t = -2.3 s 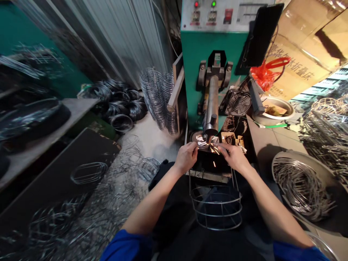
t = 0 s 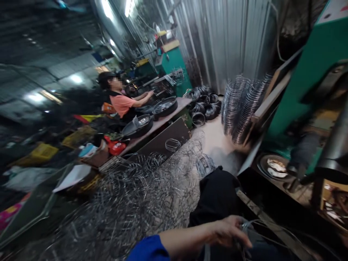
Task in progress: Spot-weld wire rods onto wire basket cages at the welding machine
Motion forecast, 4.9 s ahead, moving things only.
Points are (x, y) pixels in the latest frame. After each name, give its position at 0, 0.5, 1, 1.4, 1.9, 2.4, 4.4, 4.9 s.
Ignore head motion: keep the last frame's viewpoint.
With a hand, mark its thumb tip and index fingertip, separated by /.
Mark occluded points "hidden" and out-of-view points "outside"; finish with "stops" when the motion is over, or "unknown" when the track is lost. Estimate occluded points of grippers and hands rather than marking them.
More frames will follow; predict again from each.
wire basket cage: (261, 238) (266, 225) (261, 191) (268, 190) (264, 181) (261, 178) (257, 219) (256, 215)
left hand: (252, 252)/(253, 234) (258, 247)/(251, 213) (258, 216)/(247, 201) (262, 220)/(250, 205) (261, 213)/(249, 199) (263, 207)/(248, 194) (254, 233)/(248, 212) (264, 240)/(249, 209)

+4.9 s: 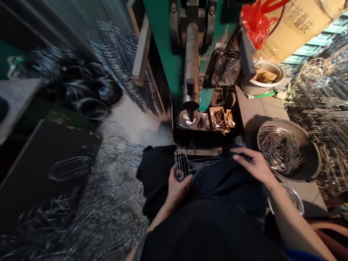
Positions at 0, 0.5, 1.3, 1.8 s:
wire basket cage: (184, 162) (177, 147) (168, 133) (167, 132)
left hand: (191, 173)/(180, 162) (169, 149)/(172, 145) (160, 136)/(164, 140) (158, 134)/(161, 132)
right hand: (236, 155)/(233, 152) (205, 145)/(199, 143) (197, 130)/(191, 129) (196, 127)/(192, 126)

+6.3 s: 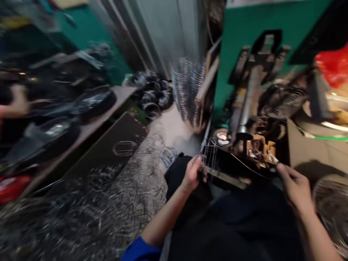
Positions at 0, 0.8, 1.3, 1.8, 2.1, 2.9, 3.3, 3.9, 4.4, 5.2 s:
wire basket cage: (210, 157) (221, 158) (224, 152) (225, 149) (225, 147) (224, 150) (230, 150) (229, 152) (223, 156) (225, 154)
U-shaped wire rod: (247, 166) (239, 159) (241, 156) (242, 152) (241, 149) (249, 150) (253, 150) (252, 153) (245, 155) hidden
U-shaped wire rod: hidden hidden hidden hidden hidden hidden hidden outside (244, 166) (245, 160)
left hand: (202, 157)/(207, 159) (216, 156)/(216, 154) (220, 152)/(218, 146) (222, 146)/(221, 142) (222, 143)/(222, 140) (225, 142)/(223, 141) (229, 142)/(224, 144) (227, 145)/(224, 143) (218, 157)/(216, 151) (220, 152)/(218, 147)
right hand: (276, 164)/(274, 170) (252, 159)/(263, 171) (251, 155)/(262, 166) (253, 150)/(262, 161) (253, 148)/(262, 159) (280, 155)/(281, 155) outside outside (263, 157)/(272, 169) (261, 151)/(274, 162)

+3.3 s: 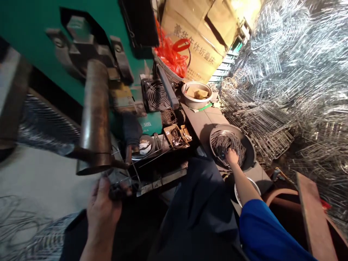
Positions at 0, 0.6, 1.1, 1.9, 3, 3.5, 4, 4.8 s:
wire basket cage: (124, 178) (122, 182) (116, 193) (122, 187) (125, 196) (114, 236) (134, 235) (112, 195)
U-shaped wire rod: (152, 157) (149, 163) (143, 171) hidden hidden hidden hidden hidden
U-shaped wire rod: hidden (225, 130) (150, 181) (152, 172) (154, 180) hidden hidden hidden
left hand: (111, 174)/(113, 175) (106, 181)/(111, 175) (100, 210)/(108, 193) (101, 199)/(109, 184) (108, 217)/(117, 204) outside/(97, 243) outside/(132, 239) (111, 208)/(109, 192)
right hand: (227, 153)/(228, 151) (230, 130)/(231, 131) (159, 160)/(174, 163) (157, 155)/(174, 155) (168, 161)/(180, 164) (166, 184)/(172, 186) (174, 192)/(171, 187) (149, 164)/(168, 162)

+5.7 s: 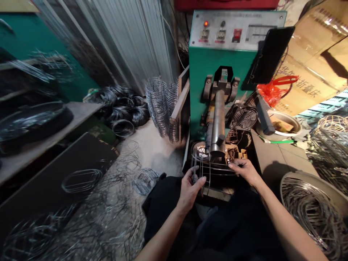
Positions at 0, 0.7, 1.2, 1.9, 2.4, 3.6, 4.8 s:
wire basket cage: (203, 173) (202, 174) (201, 169) (204, 166) (216, 223) (219, 240) (219, 243)
left hand: (205, 177)/(199, 167) (204, 176)/(199, 167) (202, 171)/(197, 164) (205, 165)/(200, 160) (196, 216)/(201, 219) (202, 171)/(202, 175) (200, 167)/(198, 174)
right hand: (228, 164)/(239, 171) (237, 170)/(238, 177) (225, 164)/(230, 172) (226, 160)/(233, 168) (247, 185)/(243, 188) (224, 172)/(223, 176) (221, 167)/(221, 171)

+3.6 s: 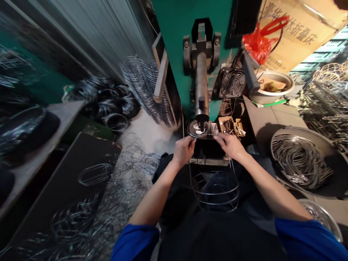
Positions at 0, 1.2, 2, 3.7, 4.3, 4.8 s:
wire basket cage: (215, 188) (215, 190) (216, 191) (191, 152) (188, 152) (186, 147)
left hand: (194, 140)/(195, 144) (191, 137)/(190, 144) (191, 138)/(191, 143) (199, 168)/(188, 169) (196, 168)/(186, 168) (195, 164)/(185, 164)
right hand: (215, 137)/(216, 142) (212, 133)/(213, 138) (211, 134)/(216, 140) (300, 196)/(302, 200) (212, 146)/(206, 145) (207, 142)/(202, 142)

